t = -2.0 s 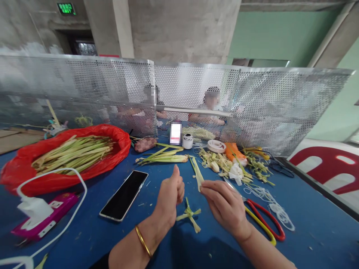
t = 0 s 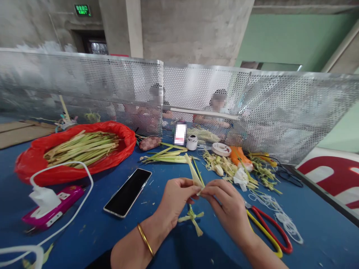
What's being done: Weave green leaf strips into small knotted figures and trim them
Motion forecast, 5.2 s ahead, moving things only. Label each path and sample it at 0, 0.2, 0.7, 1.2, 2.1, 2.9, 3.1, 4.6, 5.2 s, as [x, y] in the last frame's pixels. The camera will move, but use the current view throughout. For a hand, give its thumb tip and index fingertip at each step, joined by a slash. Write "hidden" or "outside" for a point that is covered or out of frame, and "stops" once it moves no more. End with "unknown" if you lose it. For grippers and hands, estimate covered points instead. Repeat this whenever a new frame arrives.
pale green leaf strip: [194, 173] [197, 172] [201, 173] [199, 175] [203, 186] [204, 178] [207, 171] [208, 180] [217, 133]
red and yellow handled scissors: [260, 219] [260, 219] [260, 219] [260, 219] [260, 219] [246, 208] [254, 205] [242, 201] [243, 200]
left hand: [202, 187]/[201, 188] [205, 187]/[204, 188] [208, 193]/[206, 189] [204, 188]/[203, 188] [198, 183]/[198, 169] [215, 175]/[212, 176] [219, 169]/[213, 169] [222, 178]/[216, 174] [277, 256]/[286, 258]
right hand: [206, 190]/[202, 196] [208, 188]/[206, 194] [207, 188]/[209, 190] [206, 188]/[208, 185] [211, 183]/[213, 188] [261, 222]/[251, 199] [253, 212]/[243, 195] [229, 190]/[225, 185] [228, 132]/[225, 133]

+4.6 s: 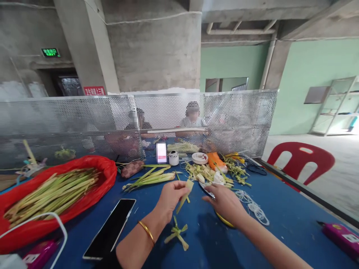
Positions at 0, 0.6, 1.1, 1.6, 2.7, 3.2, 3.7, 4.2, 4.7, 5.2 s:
pale green leaf strip: [185, 194] [190, 148] [197, 146] [204, 144] [175, 197] [181, 199] [183, 199] [180, 200] [184, 197] [184, 198]
left hand: [195, 189]/[191, 186] [230, 243]/[245, 244] outside/[268, 264] outside [184, 206]/[185, 209] [185, 207]/[185, 212] [188, 210]/[185, 211] [184, 208]/[184, 211] [186, 209]/[184, 210] [189, 209]/[186, 211]
right hand: [206, 198]/[203, 194] [197, 146]/[197, 147] unknown

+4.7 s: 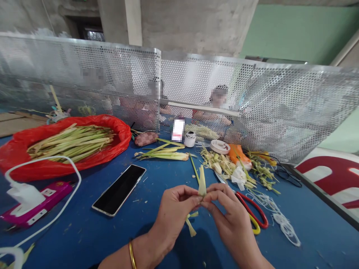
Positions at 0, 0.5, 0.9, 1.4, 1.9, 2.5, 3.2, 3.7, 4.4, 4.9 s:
right hand: [206, 198]/[204, 205] [205, 198]/[209, 193] [202, 197]/[205, 191] [210, 199]/[198, 201] [206, 196]/[204, 201] [207, 195]/[208, 197] [206, 196]/[203, 202] stops

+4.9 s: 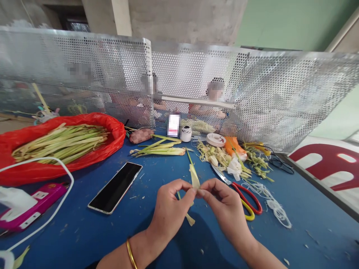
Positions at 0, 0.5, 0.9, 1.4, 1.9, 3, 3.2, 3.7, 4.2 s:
pale green leaf strip: [195, 179] [197, 181] [195, 180] [195, 181] [199, 186] [198, 184] [200, 186] [196, 184] [201, 187]
left hand: [194, 188]/[196, 197] [194, 189]/[198, 192] [197, 188]/[198, 191] [197, 189]/[197, 191] [200, 192]/[202, 196] [196, 189]/[200, 196] [198, 191]/[201, 195] stops
right hand: [198, 188]/[200, 194] [200, 187]/[204, 187] [201, 187]/[203, 191] [202, 190]/[200, 195] [203, 188]/[207, 188] [202, 189]/[203, 194] [202, 188]/[204, 193] [200, 191]/[199, 194] [201, 188]/[204, 192]

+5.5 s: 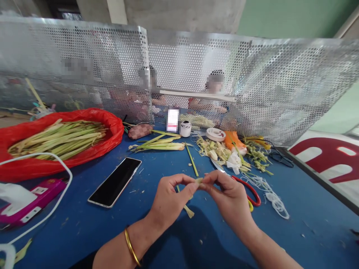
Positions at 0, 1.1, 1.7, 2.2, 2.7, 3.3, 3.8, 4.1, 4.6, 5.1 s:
pale green leaf strip: [199, 181] [197, 181] [198, 184] [197, 184] [197, 182] [195, 186] [207, 168] [205, 170] [210, 172] [203, 183]
cross-shaped knotted leaf figure: [187, 209] [187, 209] [187, 209] [187, 209] [187, 209] [187, 209] [185, 201] [188, 194] [187, 178] [197, 184]
left hand: [197, 182]/[199, 187] [197, 181]/[199, 185] [196, 185]/[199, 185] [195, 181]/[196, 183] [195, 179]/[196, 184] [199, 182]/[195, 188] [179, 201]/[189, 189] [190, 191]/[189, 190] [188, 179]/[183, 172] [189, 179]/[192, 180]
right hand: [199, 182]/[203, 186] [199, 183]/[201, 186] [199, 181]/[200, 183] [198, 182]/[198, 185] [198, 182]/[196, 177] [199, 187]/[193, 189] [210, 168]/[209, 175] [207, 168]/[206, 175] [212, 172]/[208, 180] [206, 182]/[203, 188]

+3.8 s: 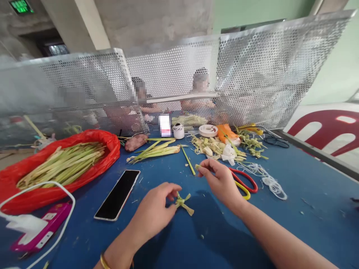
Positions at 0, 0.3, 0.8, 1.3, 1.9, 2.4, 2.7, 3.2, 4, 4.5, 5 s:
pale green leaf strip: [197, 167] [195, 169] [196, 170] [190, 182] [189, 187] [198, 171] [187, 183] [186, 185] [188, 184] [186, 186] hidden
cross-shaped knotted leaf figure: [181, 202] [183, 195] [176, 180] [185, 184] [184, 189] [184, 184] [183, 185] [183, 186] [185, 186] [182, 187] [179, 186]
left hand: [177, 203]/[185, 189] [185, 192]/[186, 191] [177, 181]/[175, 175] [178, 181]/[184, 181] [187, 182]/[191, 187] [187, 182]/[189, 181] [190, 186]/[190, 187] [191, 187]/[190, 189] [189, 185]/[192, 191] [185, 182]/[190, 188] [183, 180]/[187, 184]
right hand: [200, 166]/[200, 173] [197, 167]/[198, 173] [197, 171]/[197, 178] [191, 181]/[191, 187] [191, 185]/[194, 192] [199, 173]/[199, 176] [193, 182]/[189, 185] [192, 184]/[189, 187] [193, 183]/[191, 186] [193, 186]/[187, 189] [188, 195]/[181, 188]

